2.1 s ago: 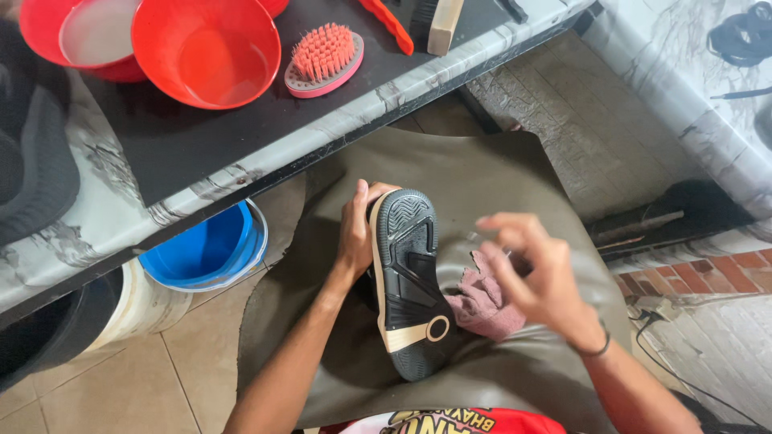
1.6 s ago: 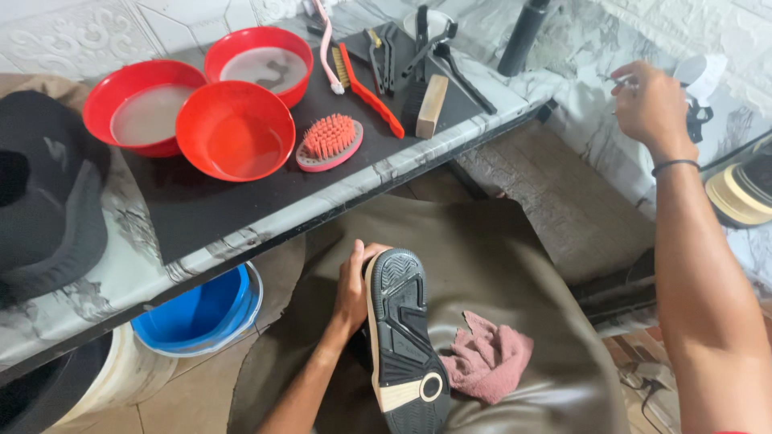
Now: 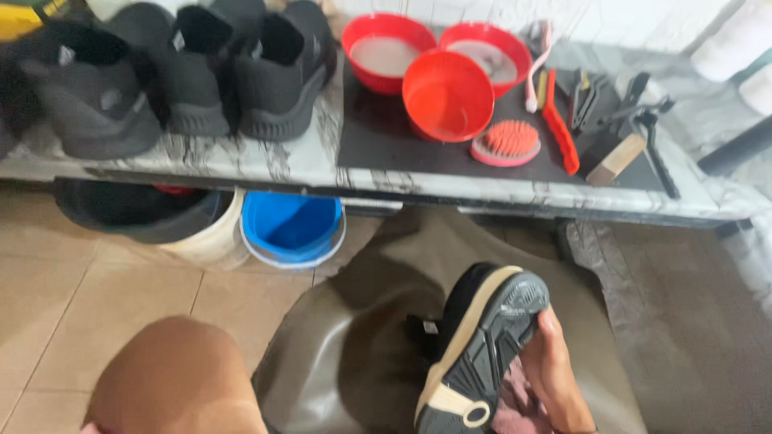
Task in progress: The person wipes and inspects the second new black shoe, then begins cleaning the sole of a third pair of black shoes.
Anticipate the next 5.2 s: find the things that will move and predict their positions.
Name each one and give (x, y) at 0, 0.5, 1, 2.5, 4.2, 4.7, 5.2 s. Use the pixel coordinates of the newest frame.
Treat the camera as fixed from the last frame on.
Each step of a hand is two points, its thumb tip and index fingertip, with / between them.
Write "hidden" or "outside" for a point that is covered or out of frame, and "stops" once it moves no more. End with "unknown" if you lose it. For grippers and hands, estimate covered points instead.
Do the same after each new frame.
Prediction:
black sneaker without laces: (480, 350) (478, 359) (485, 344) (489, 363) (477, 365) (482, 355) (461, 348)
pink cloth: (516, 400) (516, 400) (516, 400) (516, 400) (492, 338) (614, 310) outside
beige towel: hidden hidden (314, 8) (679, 125) (660, 190) stops
left hand: (234, 429)/outside (175, 330)/(206, 362) outside (716, 120)/(729, 83) (492, 267)/(515, 292) (489, 258)/(519, 290) (466, 254)/(477, 271)
right hand: (542, 316)/(518, 297) (539, 324)/(517, 303) (541, 325)/(516, 305) (547, 333)/(532, 307) (518, 342)/(514, 305) (654, 319)/(634, 307) outside

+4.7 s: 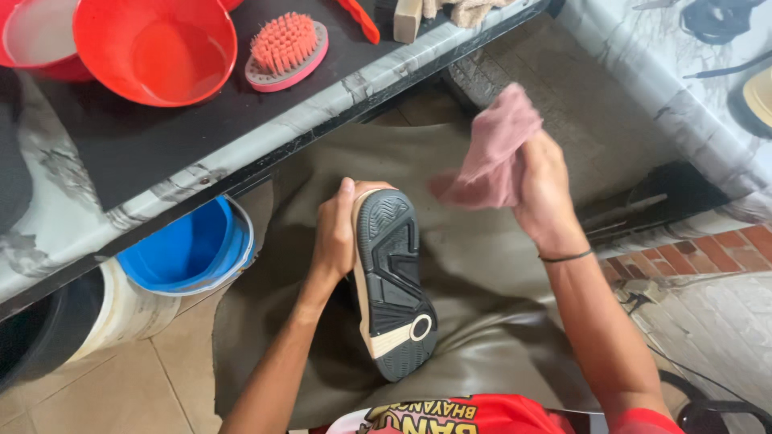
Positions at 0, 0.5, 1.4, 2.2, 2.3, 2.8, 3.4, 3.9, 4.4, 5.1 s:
black sneaker without laces: (393, 283) (384, 279) (451, 248) (443, 237) (432, 236) (402, 252) (468, 184) (439, 196) (470, 184) (562, 68)
pink cloth: (495, 151) (625, 0) (647, 25) stops
bundled black shoelace: (716, 18) (716, 18) (716, 18) (716, 18) (716, 18) (716, 18) (716, 18) (716, 18) outside outside
left hand: (345, 189)/(396, 197) (332, 190)/(357, 195) (363, 212)/(377, 169) (382, 273)/(331, 217) (354, 255)/(316, 214) (338, 182)/(347, 165) (422, 222)/(414, 180) (428, 162)/(476, 182) (499, 157)/(551, 204) (598, 12)/(634, 34)
right hand: (528, 140)/(508, 138) (674, 6)/outside (503, 234)/(451, 235) (545, 191)/(490, 182) (535, 196)/(485, 181) (477, 263)/(436, 232) (477, 231)/(450, 239) (575, 221)/(588, 174) outside outside

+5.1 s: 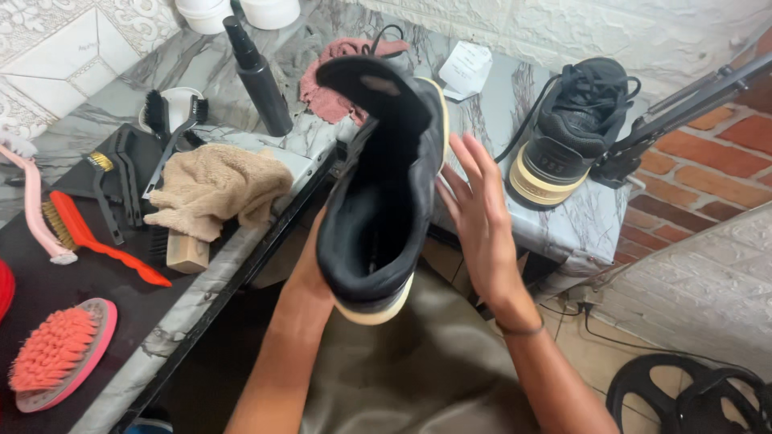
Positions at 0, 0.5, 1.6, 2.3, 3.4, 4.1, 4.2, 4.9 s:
black sneaker without laces: (384, 193) (443, 131) (447, 139) stops
black sneaker with laces: (569, 133) (569, 133) (559, 161) outside (333, 421) (336, 420) (335, 425) (331, 427)
long black shoelace: (585, 92) (585, 92) (580, 154) outside (408, 425) (363, 430) outside outside
left hand: (356, 187)/(402, 181) (406, 107)/(412, 132) (414, 281)/(372, 223) outside outside/(267, 433) outside outside/(269, 433) outside
right hand: (491, 200)/(471, 143) (434, 215)/(443, 167) (544, 301)/(606, 270) outside outside/(471, 422) (398, 427)/(390, 401) outside outside

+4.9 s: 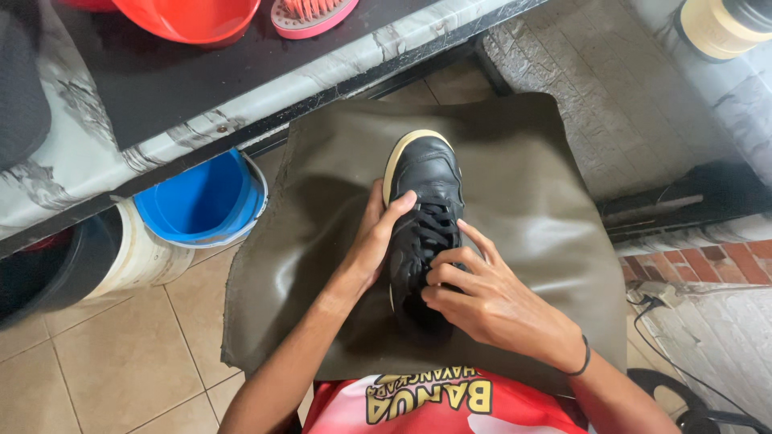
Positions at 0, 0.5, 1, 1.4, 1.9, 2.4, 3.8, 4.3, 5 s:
black sneaker with laces: (426, 231) (425, 232) (418, 224) (453, 207) (462, 240) (462, 235) (507, 108) (454, 129) (456, 137)
long black shoelace: (435, 235) (443, 241) (433, 220) (458, 199) (469, 218) (473, 215) (503, 94) (537, 127) (460, 112)
left hand: (411, 201)/(408, 198) (412, 197)/(411, 193) (409, 184)/(393, 179) (429, 253)/(446, 214) (465, 236)/(455, 260) (480, 276)/(472, 240) (447, 147)/(442, 138) (393, 148)/(390, 148) (396, 157)/(397, 157)
right hand: (438, 300)/(433, 308) (460, 355)/(474, 355) (456, 294)/(460, 236) (506, 259)/(506, 226) (500, 281)/(503, 238) (502, 301)/(500, 253) (464, 165)/(479, 126) (718, 149)/(680, 186) (509, 222)/(528, 149)

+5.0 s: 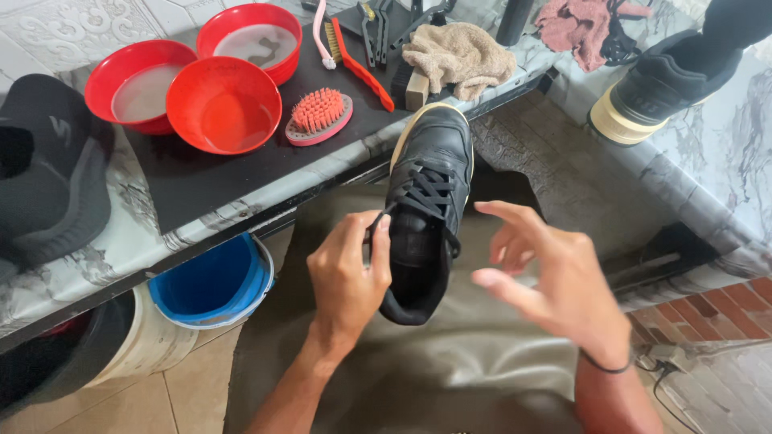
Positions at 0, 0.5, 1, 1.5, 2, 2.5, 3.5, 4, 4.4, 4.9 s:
black sneaker with laces: (426, 211) (416, 203) (446, 197) (442, 200) (473, 182) (455, 176) (457, 217) (444, 207) (449, 214) (445, 215)
long black shoelace: (427, 193) (418, 200) (441, 192) (412, 209) (400, 230) (456, 168) (467, 219) (526, 233) (535, 239) (547, 246)
left hand: (381, 228)/(382, 228) (425, 248)/(431, 226) (439, 253)/(433, 234) (331, 232)/(336, 256) (249, 286)/(248, 317) (425, 240)/(403, 204) (413, 228)/(411, 225) (402, 225)/(394, 227) (408, 230)/(402, 231) (405, 228)/(400, 228)
right hand: (475, 276)/(483, 217) (470, 254)/(464, 244) (478, 242)/(469, 236) (503, 230)/(503, 217) (531, 218)/(533, 202) (498, 227)/(499, 218) (543, 236)/(543, 255) (670, 261)/(668, 281) unknown

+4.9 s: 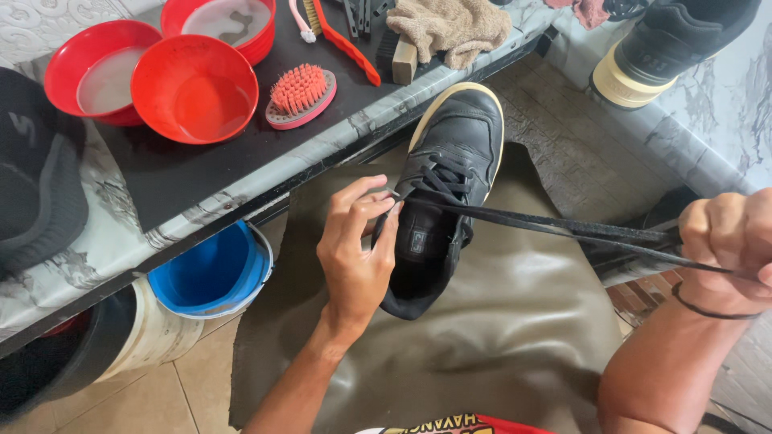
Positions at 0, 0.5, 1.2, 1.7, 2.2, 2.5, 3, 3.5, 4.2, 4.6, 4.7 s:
black sneaker with laces: (439, 199) (428, 185) (441, 196) (442, 190) (458, 198) (456, 203) (427, 196) (410, 191) (451, 169) (466, 150) (473, 141)
long black shoelace: (549, 224) (515, 222) (528, 238) (469, 236) (443, 219) (444, 225) (431, 184) (425, 184) (384, 205) (362, 222) (367, 206)
left hand: (398, 214)/(392, 215) (377, 212)/(376, 214) (397, 217)/(392, 217) (392, 220)/(387, 224) (407, 229)/(406, 236) (411, 233)/(407, 236) (387, 222)/(381, 230) (428, 229)/(411, 193) (214, 264)/(269, 290) (133, 361)/(162, 381) (206, 302)/(212, 339)
right hand: (758, 280)/outside (635, 262)/(654, 281) (728, 280)/(707, 291) (526, 299)/(519, 244) (447, 256)/(453, 251) (453, 260)/(462, 265) (458, 304)/(487, 268) (463, 230)/(475, 227) (520, 187)/(527, 181) (531, 176)/(537, 171) (533, 175)/(539, 169)

